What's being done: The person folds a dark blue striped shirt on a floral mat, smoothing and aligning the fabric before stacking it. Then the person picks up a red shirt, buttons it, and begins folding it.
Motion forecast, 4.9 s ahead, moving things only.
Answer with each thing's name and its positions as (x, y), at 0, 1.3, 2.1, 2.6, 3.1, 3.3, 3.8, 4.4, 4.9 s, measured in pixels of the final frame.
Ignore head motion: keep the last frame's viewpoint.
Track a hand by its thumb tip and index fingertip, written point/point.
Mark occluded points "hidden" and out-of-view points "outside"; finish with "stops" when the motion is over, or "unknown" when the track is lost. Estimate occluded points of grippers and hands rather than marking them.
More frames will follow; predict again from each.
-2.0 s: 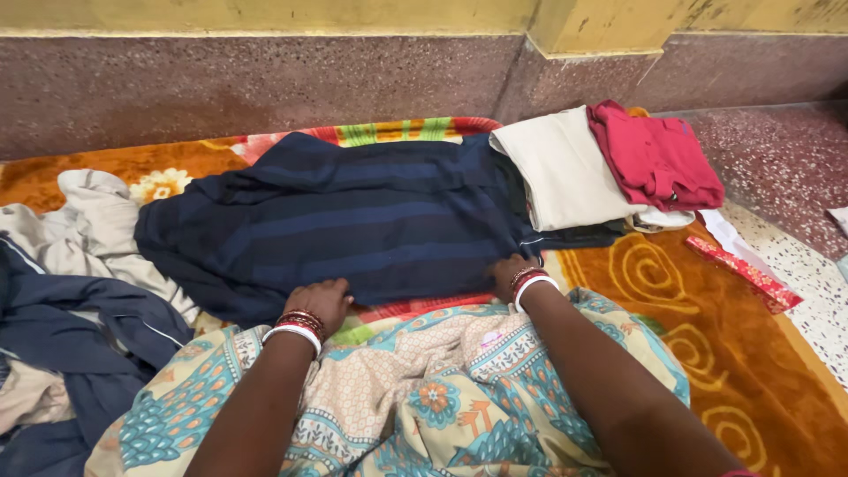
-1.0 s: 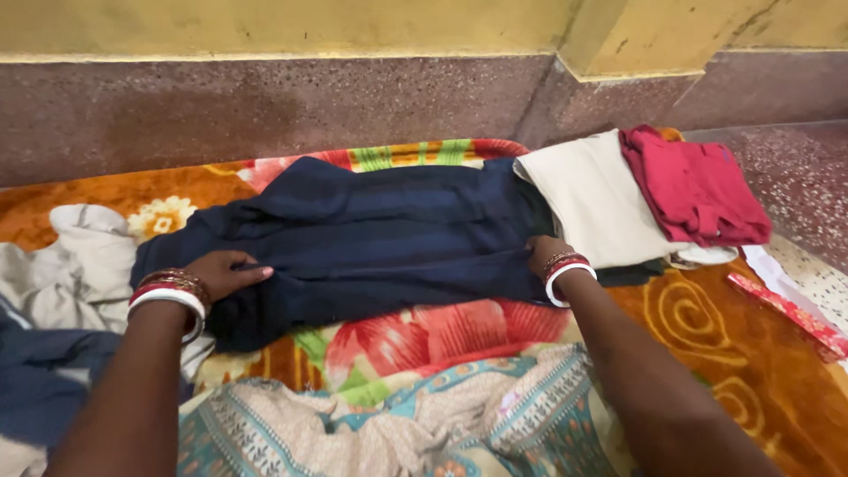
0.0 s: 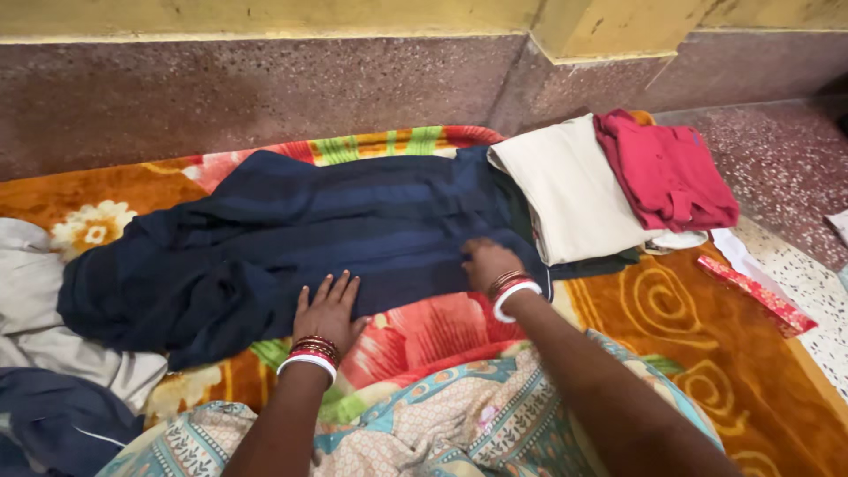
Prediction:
left hand: (366, 320)/(355, 277) (368, 322)/(364, 280) (498, 238)/(496, 223) (486, 252)/(487, 228) (488, 303)/(489, 291) (433, 292)/(428, 264) (298, 350)/(285, 303) (294, 333)/(277, 323) (220, 269)/(220, 267)
right hand: (466, 266)/(465, 248) (521, 259)/(515, 256) (507, 274)/(494, 285) (528, 212)/(522, 206) (549, 219)/(550, 208) (473, 270)/(470, 260) (463, 268)/(459, 251) (466, 236)/(461, 226) (467, 229)/(463, 223)

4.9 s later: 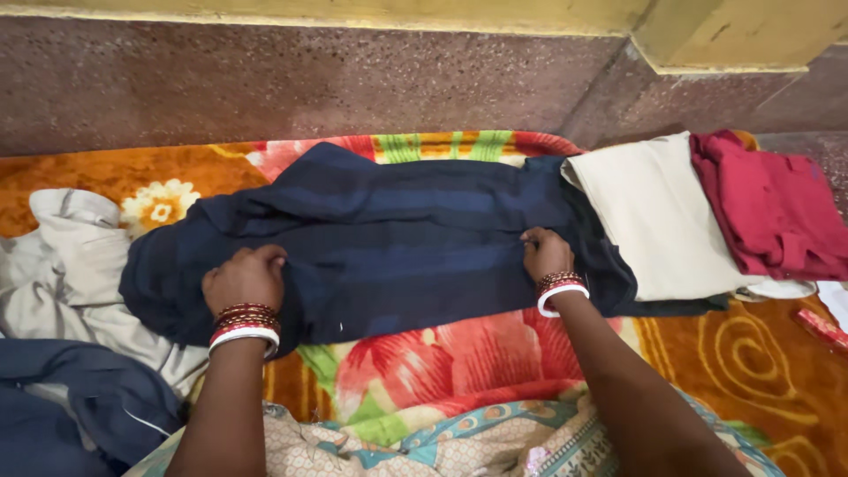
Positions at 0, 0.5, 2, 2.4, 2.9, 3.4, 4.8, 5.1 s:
dark blue striped shirt: (382, 248) (378, 244) (363, 246) (380, 248) (407, 240) (400, 237) (386, 244) (382, 248)
left hand: (281, 260)/(280, 258) (384, 297)/(380, 257) (71, 300)/(91, 299) (282, 249)/(276, 238) (292, 255)/(299, 274) (183, 235)/(178, 248) (285, 325)/(277, 294) (274, 308)/(289, 291)
right hand: (529, 244)/(526, 236) (415, 289)/(413, 263) (374, 322)/(368, 280) (373, 315)/(368, 280) (282, 252)/(290, 231) (343, 238)/(332, 214) (511, 268)/(526, 250) (468, 292)/(468, 282)

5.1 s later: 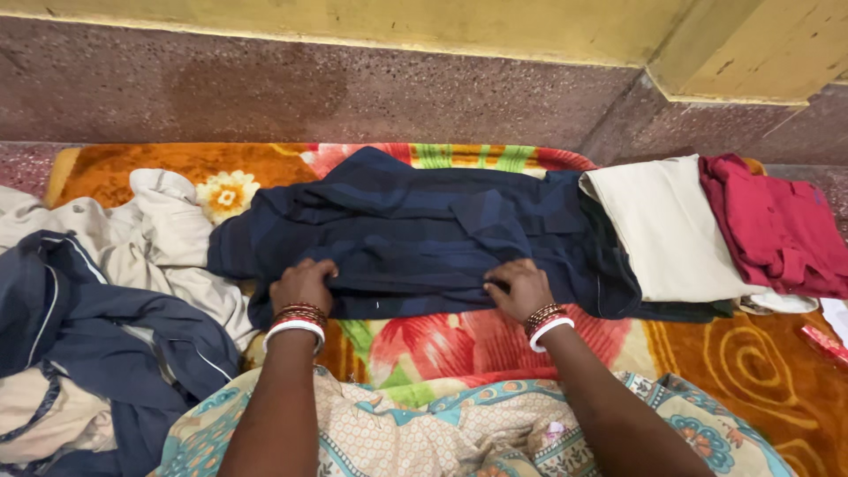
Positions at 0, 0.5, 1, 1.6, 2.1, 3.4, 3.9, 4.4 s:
left hand: (320, 286)/(334, 272) (389, 313)/(382, 279) (353, 274)/(351, 261) (334, 270)/(342, 250) (304, 261)/(312, 241) (393, 281)/(361, 241) (411, 291)/(390, 251) (419, 299)/(401, 257)
right hand: (493, 286)/(494, 277) (503, 256)/(513, 238) (559, 248)/(573, 230) (524, 276)/(520, 260) (560, 207)/(565, 194) (449, 278)/(453, 248) (515, 253)/(531, 230) (591, 263)/(616, 275)

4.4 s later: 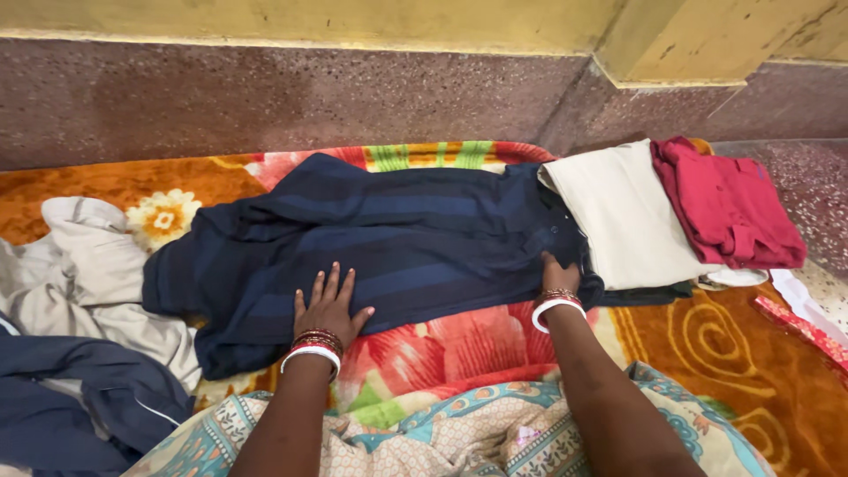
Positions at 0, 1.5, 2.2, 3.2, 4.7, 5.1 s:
dark blue striped shirt: (371, 249) (375, 252) (382, 291) (374, 320) (381, 276) (385, 280)
left hand: (373, 309)/(352, 267) (301, 324)/(317, 283) (298, 377)/(284, 352) (313, 408)/(318, 385) (350, 321)/(332, 282) (303, 262)/(307, 234)
right hand: (545, 254)/(571, 263) (516, 293)/(486, 254) (544, 345)/(531, 307) (542, 377)/(534, 349) (444, 309)/(445, 283) (485, 275)/(477, 254)

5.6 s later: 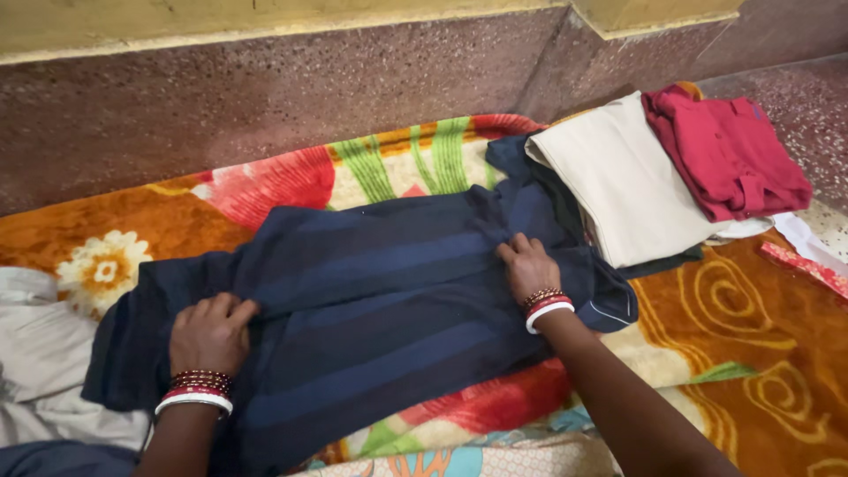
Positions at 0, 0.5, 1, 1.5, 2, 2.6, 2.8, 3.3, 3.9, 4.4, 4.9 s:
left hand: (244, 314)/(249, 306) (364, 281)/(351, 243) (334, 296)/(310, 258) (335, 295)/(311, 258) (334, 296)/(313, 261) (362, 327)/(354, 312) (385, 333)/(377, 318) (415, 369)/(396, 321) (424, 392)/(401, 331) (422, 390)/(398, 334) (428, 390)/(405, 333)
right hand: (510, 261)/(501, 253) (389, 284)/(385, 251) (375, 219)/(377, 217) (341, 219)/(334, 197) (492, 248)/(490, 236) (580, 265)/(598, 264) (586, 269)/(608, 267) (537, 318)/(521, 307) (530, 315)/(531, 293) (551, 297)/(545, 291) (505, 337)/(504, 297)

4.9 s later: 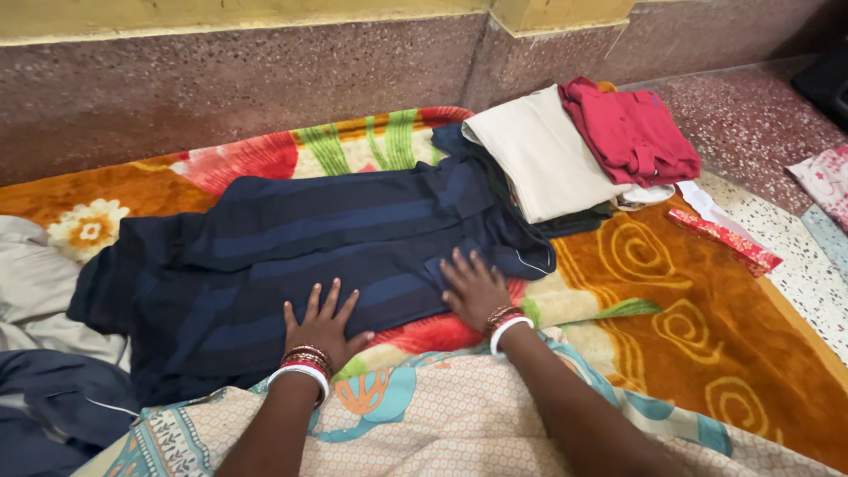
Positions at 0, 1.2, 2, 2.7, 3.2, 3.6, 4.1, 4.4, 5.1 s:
dark blue striped shirt: (307, 260) (318, 265) (310, 244) (310, 235) (309, 237) (316, 239) (308, 241) (315, 235) (294, 229)
left hand: (374, 334)/(356, 289) (280, 342)/(284, 304) (202, 290)/(211, 269) (351, 273)/(349, 242) (352, 273)/(348, 241) (284, 298)/(266, 265) (210, 302)/(178, 269) (177, 288)/(172, 287) (117, 254)/(101, 245)
right hand: (447, 297)/(446, 263) (476, 297)/(455, 266) (475, 248)/(480, 219) (390, 288)/(387, 252) (451, 242)/(451, 225) (367, 266)/(364, 242) (235, 275)/(228, 251) (244, 267)/(245, 263) (182, 276)/(181, 244)

